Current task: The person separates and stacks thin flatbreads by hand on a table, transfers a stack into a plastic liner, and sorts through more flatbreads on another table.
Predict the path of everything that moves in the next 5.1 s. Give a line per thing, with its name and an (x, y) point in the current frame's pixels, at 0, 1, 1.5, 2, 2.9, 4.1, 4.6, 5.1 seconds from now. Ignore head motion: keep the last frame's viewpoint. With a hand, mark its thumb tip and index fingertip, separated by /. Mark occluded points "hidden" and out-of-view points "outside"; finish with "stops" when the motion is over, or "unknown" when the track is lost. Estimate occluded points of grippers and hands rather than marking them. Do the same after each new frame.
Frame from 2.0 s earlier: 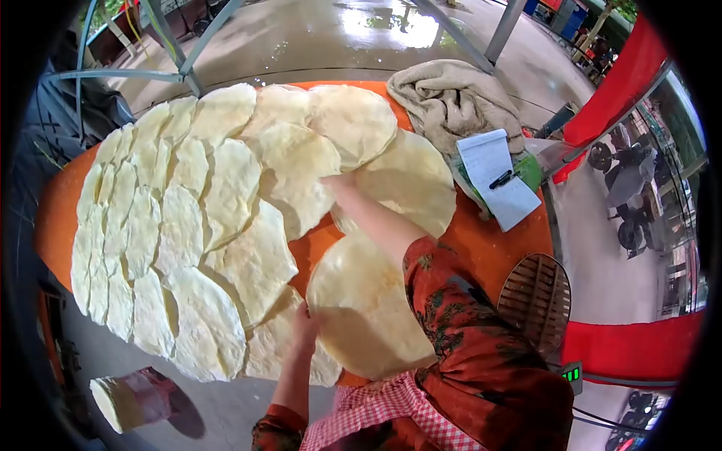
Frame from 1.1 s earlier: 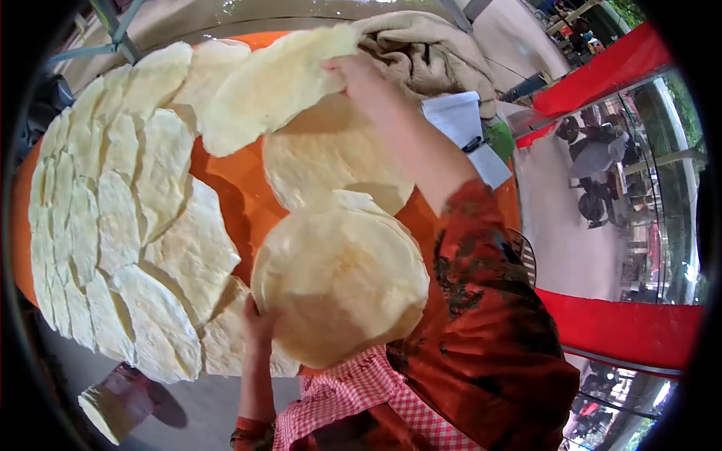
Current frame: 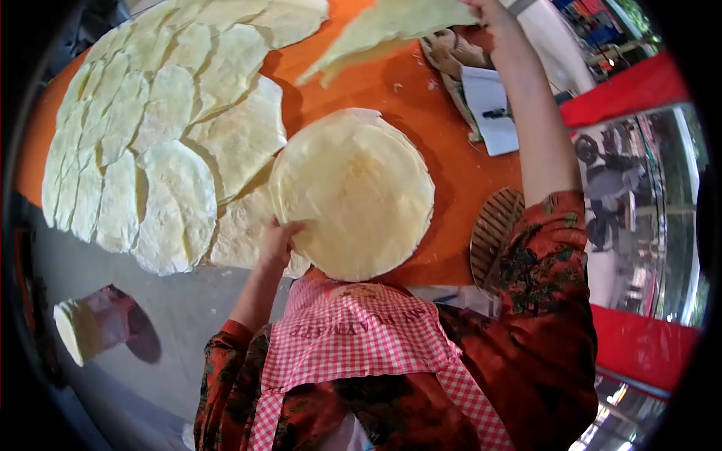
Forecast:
stack of thin round flatbreads: (353, 195) (365, 173) stops
small bunch of thin flatbreads: (389, 32) (332, 174) (324, 181) (318, 178) (331, 170) (380, 155) (393, 155) (362, 172)
left hand: (301, 225)/(297, 211) (281, 111)/(281, 100) (283, 230)/(284, 225) (303, 232)/(304, 224) (308, 230)/(301, 229) (319, 216)/(305, 207) (318, 203)/(322, 205) (344, 230)/(340, 209)
right hand: (460, 15)/(458, 6) (372, 259)/(368, 257) (335, 239)/(333, 228) (336, 220)/(337, 215) (352, 207)/(347, 203) (402, 193)/(396, 188) (401, 196)/(392, 191) (395, 208)/(386, 201)

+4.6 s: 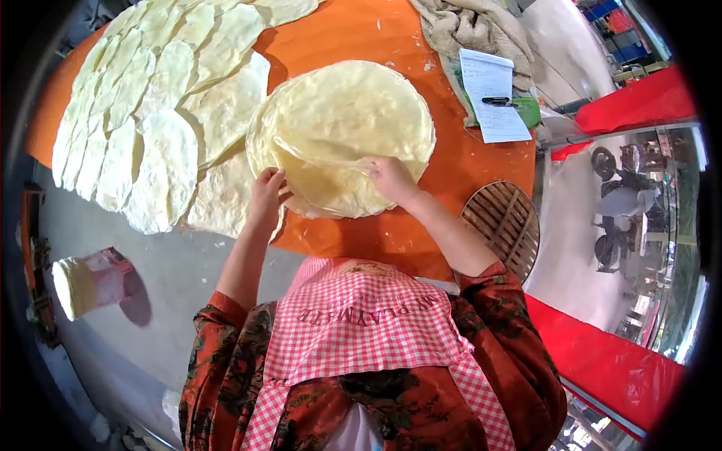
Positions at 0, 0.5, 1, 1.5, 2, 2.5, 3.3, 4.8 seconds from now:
stack of thin round flatbreads: (342, 149) (342, 149) (342, 149) (342, 149) (342, 149) (342, 149) (333, 143) (322, 153)
small bunch of thin flatbreads: (346, 118) (331, 129) (329, 133) (337, 133) (344, 57) (328, 137) (349, 58) (324, 123)
left hand: (282, 170)/(286, 173) (302, 199)/(303, 178) (317, 188)/(309, 180) (326, 201)/(310, 183) (303, 203)/(307, 187) (312, 206)/(312, 188) (326, 196)/(320, 188) (278, 185)/(271, 181)
right hand: (370, 170)/(362, 164) (361, 182)/(353, 175) (341, 204)/(345, 174) (355, 180)/(356, 175) (372, 111)/(366, 110) (346, 197)/(347, 185) (395, 51)/(392, 51) (356, 173)/(354, 166)

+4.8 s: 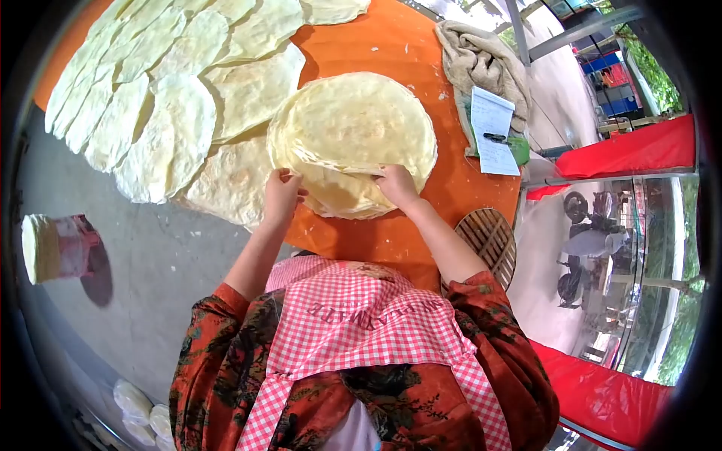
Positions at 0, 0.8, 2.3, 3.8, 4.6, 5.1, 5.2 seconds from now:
small bunch of thin flatbreads: (354, 126) (356, 128) (355, 130) (348, 119) (357, 138) (363, 126) (364, 110)
left hand: (302, 175)/(292, 170) (329, 187)/(326, 171) (326, 188)/(317, 175) (331, 179)/(331, 169) (306, 179)/(305, 177) (312, 165)/(322, 157) (305, 160)/(308, 151)
right hand: (375, 179)/(373, 171) (375, 183)/(371, 174) (364, 185)/(370, 176) (375, 163)/(379, 152) (373, 201)/(368, 183) (389, 174)/(384, 162) (405, 141)/(400, 128)

